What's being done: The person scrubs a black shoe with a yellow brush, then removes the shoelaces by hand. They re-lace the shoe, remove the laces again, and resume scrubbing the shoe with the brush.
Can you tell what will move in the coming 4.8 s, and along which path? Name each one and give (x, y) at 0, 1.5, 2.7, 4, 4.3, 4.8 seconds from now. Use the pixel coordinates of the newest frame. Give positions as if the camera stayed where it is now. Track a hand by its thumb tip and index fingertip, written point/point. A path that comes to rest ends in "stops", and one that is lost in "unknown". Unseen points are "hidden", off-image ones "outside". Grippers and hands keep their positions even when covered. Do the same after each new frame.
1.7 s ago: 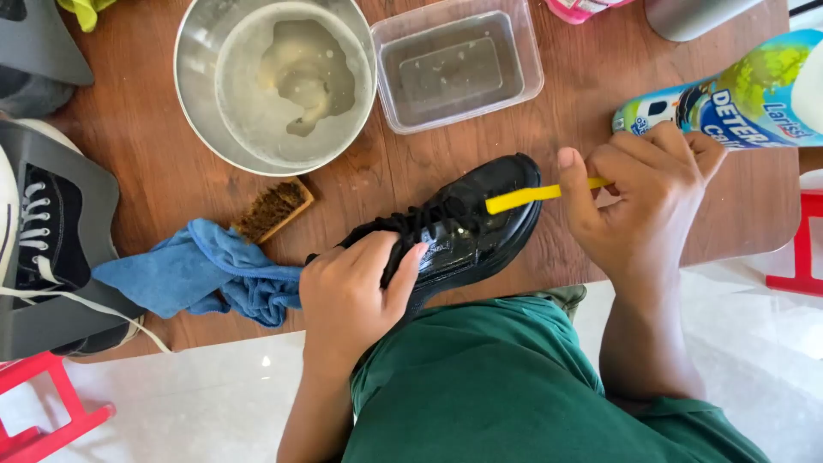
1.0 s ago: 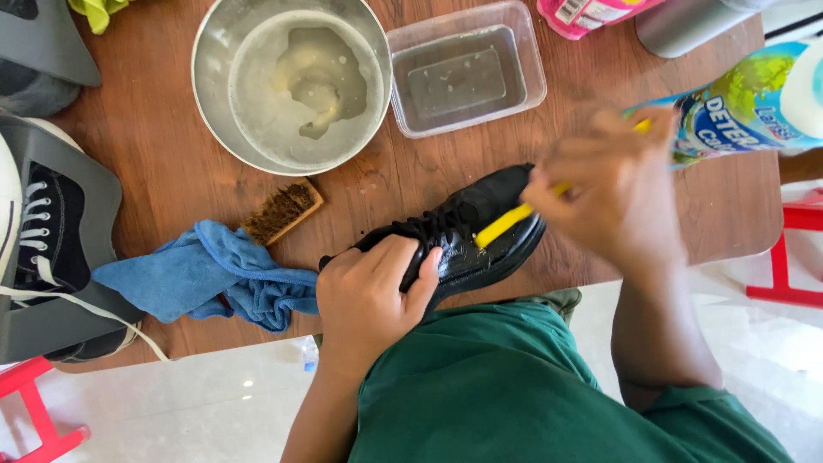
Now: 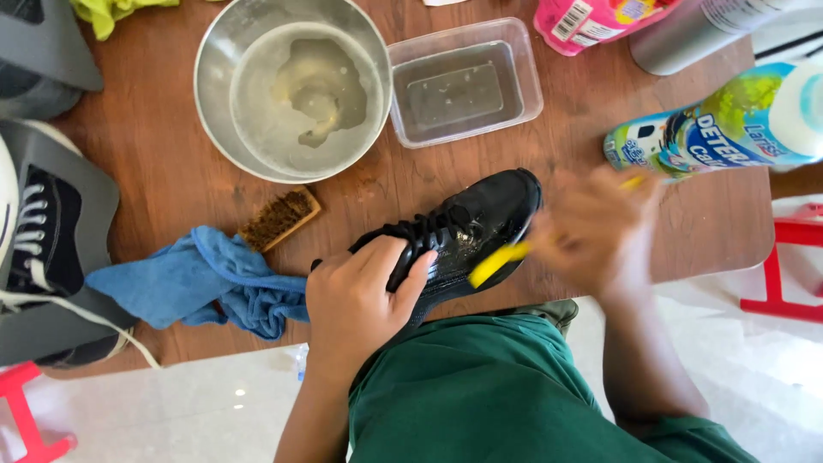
black leather shoe: (435, 248) (437, 249) (400, 299) (383, 293) stops
yellow toothbrush-style brush: (550, 233) (533, 258) (550, 245) (476, 265) (459, 267) (465, 228)
left hand: (426, 252)/(397, 266) (405, 250)/(384, 262) (468, 344)/(441, 281) (447, 338)/(421, 260) (443, 322)/(424, 260) (451, 336)/(423, 258)
right hand: (556, 210)/(572, 243) (516, 238)/(541, 270) (513, 232)/(545, 248) (453, 266)/(482, 300) (426, 271)/(466, 296) (447, 236)/(460, 263)

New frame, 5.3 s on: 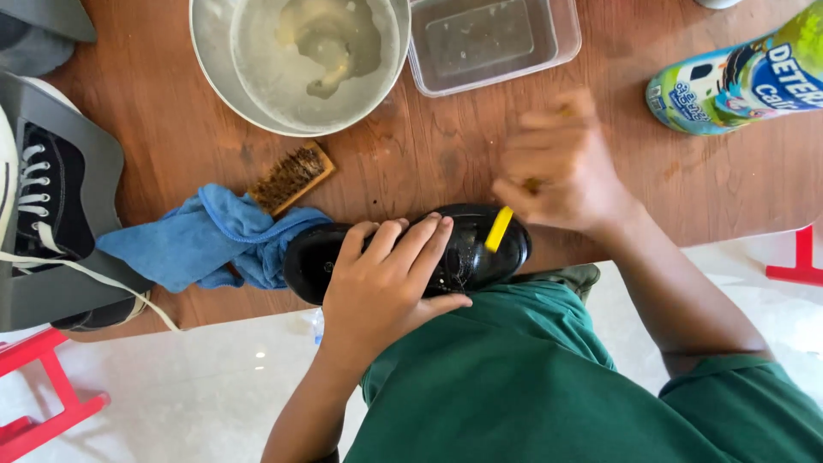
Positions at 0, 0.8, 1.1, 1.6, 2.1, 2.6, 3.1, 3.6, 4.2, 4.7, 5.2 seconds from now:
black leather shoe: (406, 256) (409, 265) (409, 270) (425, 290) (426, 295) (423, 296) (395, 276) (376, 257) (368, 250) stops
yellow toothbrush-style brush: (529, 180) (596, 220) (602, 227) (646, 218) (585, 259) (587, 194) (557, 221) (550, 214) (500, 165) (454, 212) (449, 190)
blue cloth: (213, 242) (213, 242) (213, 242) (213, 242) (213, 242) (213, 242) (213, 242) (203, 233) (202, 223) stops
wooden bristle brush: (292, 177) (292, 177) (292, 177) (292, 177) (292, 177) (292, 177) (292, 177) (294, 170) (284, 143) stops
left hand: (472, 301)/(442, 221) (420, 274)/(463, 254) (419, 288)/(466, 253) (458, 305)/(488, 244) (478, 306)/(476, 247) (457, 320)/(478, 255) (438, 293)/(443, 230) (469, 306)/(430, 242) (435, 287)/(428, 242) (398, 278)/(409, 242) (381, 289)/(411, 278)
right hand: (506, 159)/(542, 192) (561, 196)/(600, 231) (557, 195)/(594, 228) (621, 196)/(649, 222) (551, 243)/(581, 284) (558, 188)/(593, 204) (532, 211)/(555, 249) (514, 210)/(549, 236) (474, 190)/(506, 185) (430, 248)/(458, 241) (414, 224)/(455, 235)

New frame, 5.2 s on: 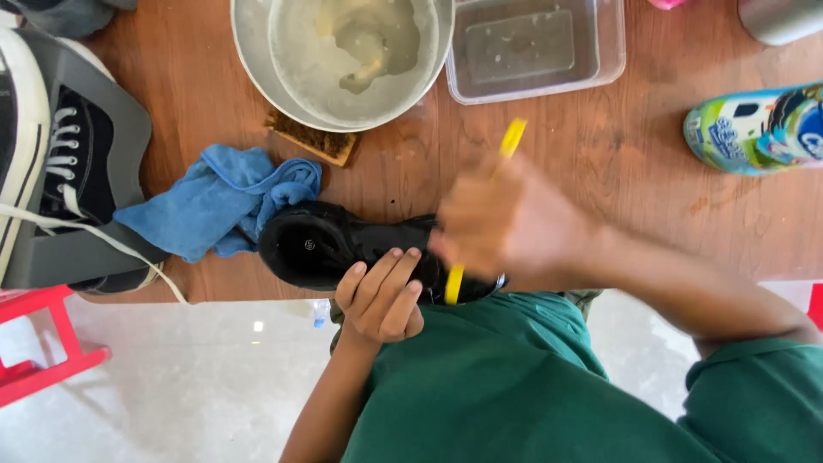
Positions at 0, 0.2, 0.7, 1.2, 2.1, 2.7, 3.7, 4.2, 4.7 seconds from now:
black leather shoe: (383, 253) (385, 255) (387, 262) (374, 274) (369, 284) (373, 282) (381, 275) (386, 274) (396, 270)
yellow toothbrush-style brush: (478, 211) (488, 180) (468, 227) (514, 167) stops
black shoelace: (375, 239) (375, 239) (375, 239) (375, 239) (375, 273) (388, 271) (385, 266) (397, 270) (445, 235)
left hand: (393, 294)/(425, 288) (396, 292)/(413, 292) (401, 297)/(387, 288) (368, 296)/(360, 281) (363, 296)/(363, 310) (370, 273)/(368, 278) (382, 281)/(373, 300) (395, 278)/(374, 286) (390, 275)/(375, 290)
right hand: (437, 239)/(476, 253) (438, 197)/(479, 208) (427, 241)/(467, 249) (474, 172)/(504, 175) (366, 256)/(384, 253) (394, 251)/(407, 245) (386, 248)/(391, 254) (404, 236)/(417, 243) (557, 169)/(553, 189)

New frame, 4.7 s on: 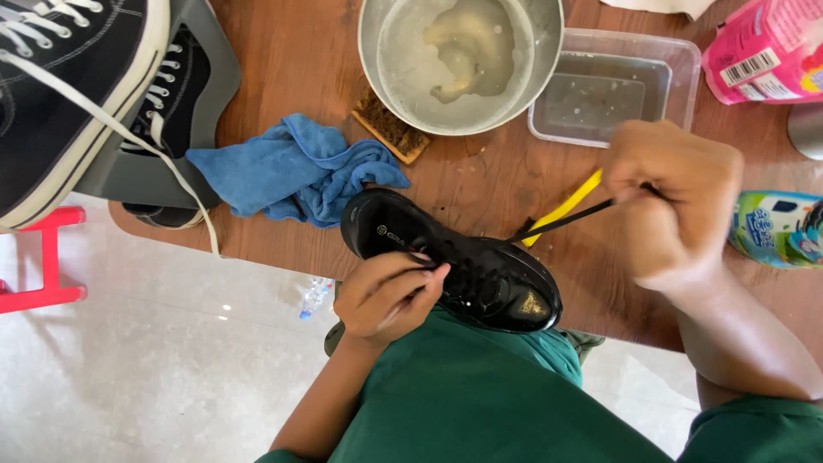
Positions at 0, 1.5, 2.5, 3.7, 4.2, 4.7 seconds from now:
black shoelace: (514, 239) (454, 248) (454, 257) (457, 252) (466, 272) (463, 260)
left hand: (444, 267)/(429, 277) (444, 312)/(439, 299) (456, 276)/(440, 266) (441, 331)/(389, 353) (380, 287)/(416, 286) (426, 267)/(431, 243)
right hand: (644, 201)/(639, 217) (465, 227)/(454, 224) (464, 279)/(443, 258) (475, 260)/(454, 232) (516, 337)/(502, 330) (461, 243)/(468, 242)

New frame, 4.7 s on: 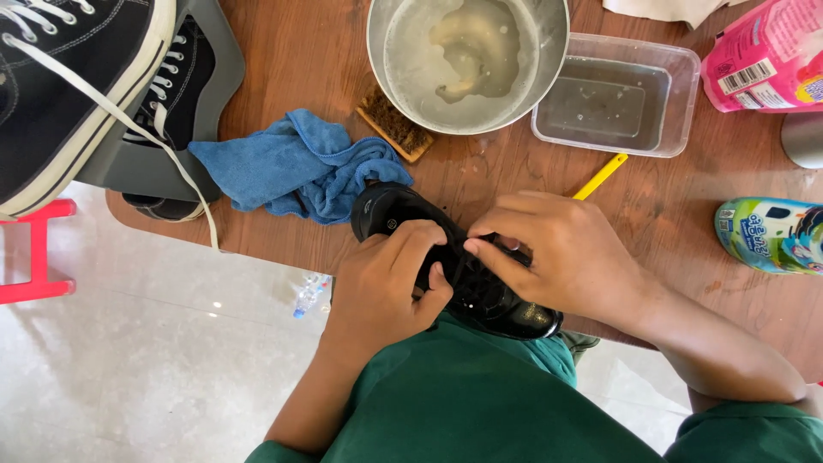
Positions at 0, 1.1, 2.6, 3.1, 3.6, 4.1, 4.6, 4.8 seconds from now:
black shoelace: (468, 260) (455, 271) (472, 261) (464, 269) (453, 273) (474, 254) (470, 263) (463, 263)
left hand: (434, 265)/(440, 241) (404, 292)/(411, 281) (414, 293)/(412, 289) (414, 292)/(416, 285) (422, 301)/(421, 282) (429, 285)/(419, 286) (433, 270)/(439, 266) (436, 271)/(444, 246)
right hand: (469, 242)/(475, 242) (457, 281)/(444, 275) (537, 213)/(536, 223) (468, 265)/(465, 270) (450, 267)/(440, 263) (497, 210)/(492, 211) (465, 264)/(500, 263) (457, 265)/(474, 240)

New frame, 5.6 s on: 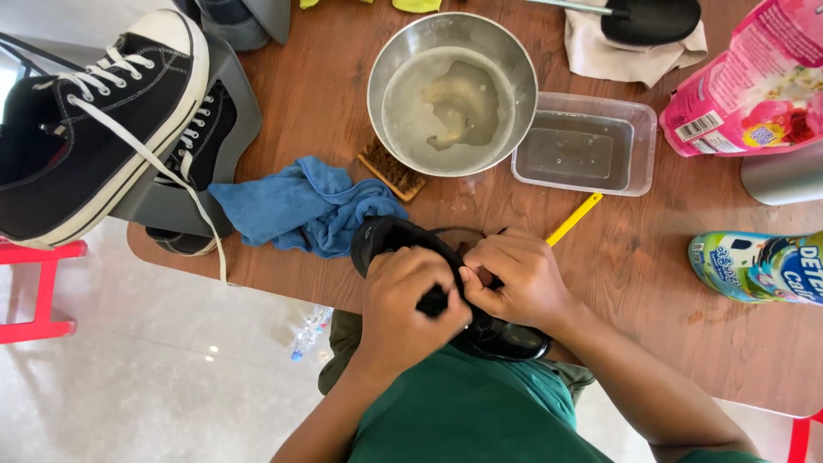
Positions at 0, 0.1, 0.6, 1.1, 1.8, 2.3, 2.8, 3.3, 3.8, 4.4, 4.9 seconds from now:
black shoelace: (463, 277) (462, 279) (466, 277) (457, 257) (484, 299) (457, 308) (465, 285) (467, 283) (469, 283) (454, 297) (459, 292)
left hand: (454, 261)/(448, 295) (454, 308)/(450, 315) (458, 279)/(457, 289) (434, 302)/(424, 324) (450, 265)/(452, 269) (456, 313)/(450, 296) (467, 284)/(467, 242) (460, 274)/(463, 243) (474, 281)/(468, 234) (470, 256)/(475, 256) (433, 263)/(445, 257)
right hand: (463, 263)/(471, 275) (463, 262)/(475, 277) (467, 264)/(474, 277) (457, 280)/(444, 278) (491, 342)/(483, 326) (473, 289)/(444, 280) (489, 320)/(453, 314) (466, 282)/(443, 285) (465, 301)/(448, 305) (470, 275)/(484, 258) (481, 258)/(494, 263)

